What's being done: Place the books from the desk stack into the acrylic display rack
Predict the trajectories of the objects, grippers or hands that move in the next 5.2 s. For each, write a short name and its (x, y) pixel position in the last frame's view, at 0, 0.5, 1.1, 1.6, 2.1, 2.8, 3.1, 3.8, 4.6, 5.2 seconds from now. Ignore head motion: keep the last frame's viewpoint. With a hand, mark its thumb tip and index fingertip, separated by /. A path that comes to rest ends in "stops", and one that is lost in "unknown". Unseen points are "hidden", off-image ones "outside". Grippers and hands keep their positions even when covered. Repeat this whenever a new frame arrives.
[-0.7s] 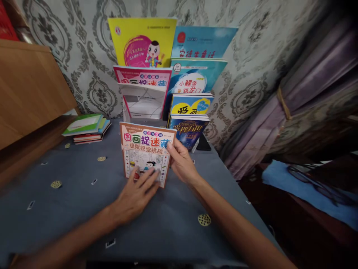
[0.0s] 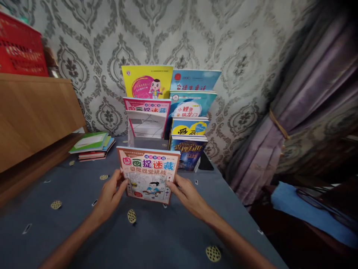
brown-bordered picture puzzle book: (148, 176) (146, 159) (143, 102) (146, 109) (147, 118) stops
left hand: (128, 180)/(130, 178) (126, 167)/(127, 164) (122, 112)/(123, 104) (128, 117)/(129, 114) (130, 124)/(129, 121) (131, 121)/(130, 120) (132, 121)/(132, 120) (131, 124)/(132, 121) (132, 108)/(133, 112) (131, 109)/(133, 112)
right hand: (165, 183)/(156, 178) (162, 165)/(156, 158) (159, 108)/(157, 103) (161, 114)/(159, 110) (168, 111)/(164, 106) (164, 115)/(164, 104) (166, 115)/(163, 111) (164, 118)/(161, 115) (159, 112)/(154, 97) (155, 107)/(151, 92)

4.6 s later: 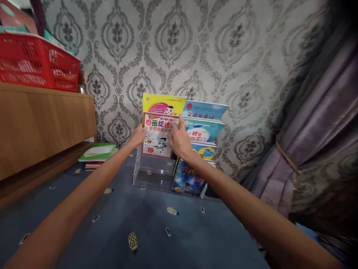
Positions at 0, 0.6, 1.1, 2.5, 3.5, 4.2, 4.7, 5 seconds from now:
green picture puzzle book: (98, 152) (98, 152) (98, 152) (98, 152) (98, 152) (100, 151) (99, 153) (100, 159)
left hand: (145, 126)/(145, 129) (144, 127)/(145, 129) (144, 128)/(145, 129) (147, 122)/(154, 116) (138, 125)/(145, 114) (104, 161)/(107, 152) (99, 162)/(106, 157) (98, 173)/(107, 167)
right hand: (170, 134)/(168, 120) (167, 129)/(165, 115) (168, 127)/(164, 115) (169, 131)/(167, 117) (169, 139)/(165, 121) (153, 208)/(145, 207) stops

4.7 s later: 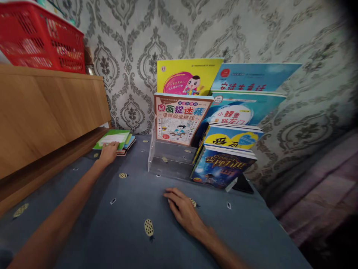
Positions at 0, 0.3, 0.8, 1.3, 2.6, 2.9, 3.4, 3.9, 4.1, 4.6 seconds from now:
green picture puzzle book: (112, 139) (113, 146) (115, 174) (118, 175) (152, 234) (155, 239) (159, 232) stops
left hand: (114, 149)/(119, 143) (113, 159)/(121, 153) (117, 196)/(122, 185) (116, 166)/(114, 160) (154, 207)/(150, 198) (154, 195)/(155, 193) (148, 186)/(152, 183) stops
right hand: (170, 199)/(161, 197) (170, 200)/(161, 198) (169, 200)/(161, 198) (168, 200)/(160, 199) (166, 203)/(160, 199) (165, 205)/(159, 203) (166, 199)/(158, 197) (145, 202)/(145, 185) (155, 206)/(155, 189) (177, 210)/(172, 195)

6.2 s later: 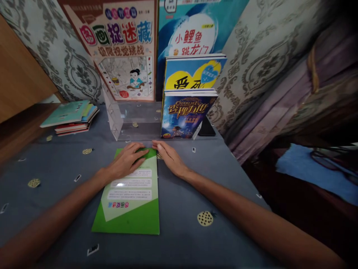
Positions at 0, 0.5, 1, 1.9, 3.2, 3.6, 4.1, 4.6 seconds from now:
left hand: (145, 158)/(150, 152) (149, 167)/(159, 162) (150, 191)/(162, 188) (143, 211)/(156, 203) (109, 153)/(119, 148) (109, 154)/(119, 148) (113, 157)/(120, 153) (114, 158)/(120, 154)
right hand: (157, 145)/(150, 142) (155, 146)/(149, 143) (154, 148)/(149, 145) (152, 153)/(148, 148) (102, 204)/(94, 198) (91, 248)/(82, 240) (104, 259)/(86, 256) (124, 259)/(102, 254)

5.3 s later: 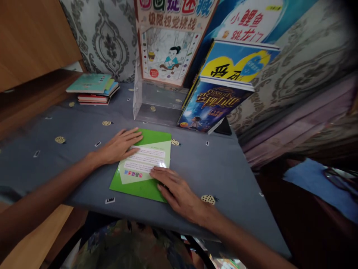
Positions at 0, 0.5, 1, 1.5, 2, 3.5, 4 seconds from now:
green picture puzzle book: (144, 163) (145, 161) (144, 162) (145, 161) (143, 187) (149, 160) (149, 161)
left hand: (138, 149)/(144, 138) (149, 166)/(161, 159) (158, 143)/(165, 137) (124, 143)/(135, 139) (115, 179)/(131, 166) (127, 144)/(129, 141) (133, 136)/(137, 135)
right hand: (159, 186)/(147, 174) (157, 187)/(144, 178) (157, 187)/(148, 176) (163, 148)/(159, 138) (163, 175)/(158, 158) (166, 149)/(172, 161) (145, 149)/(141, 144)

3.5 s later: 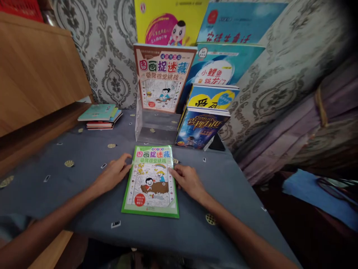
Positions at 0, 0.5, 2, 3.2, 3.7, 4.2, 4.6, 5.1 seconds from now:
left hand: (132, 164)/(133, 162) (136, 157)/(140, 156) (163, 164)/(168, 159) (164, 212)/(177, 215) (135, 163)/(140, 155) (132, 218)/(139, 198) (132, 208)/(139, 196) (147, 170)/(151, 162)
right hand: (167, 168)/(173, 179) (148, 169)/(144, 164) (171, 154)/(165, 149) (165, 162)/(161, 154) stops

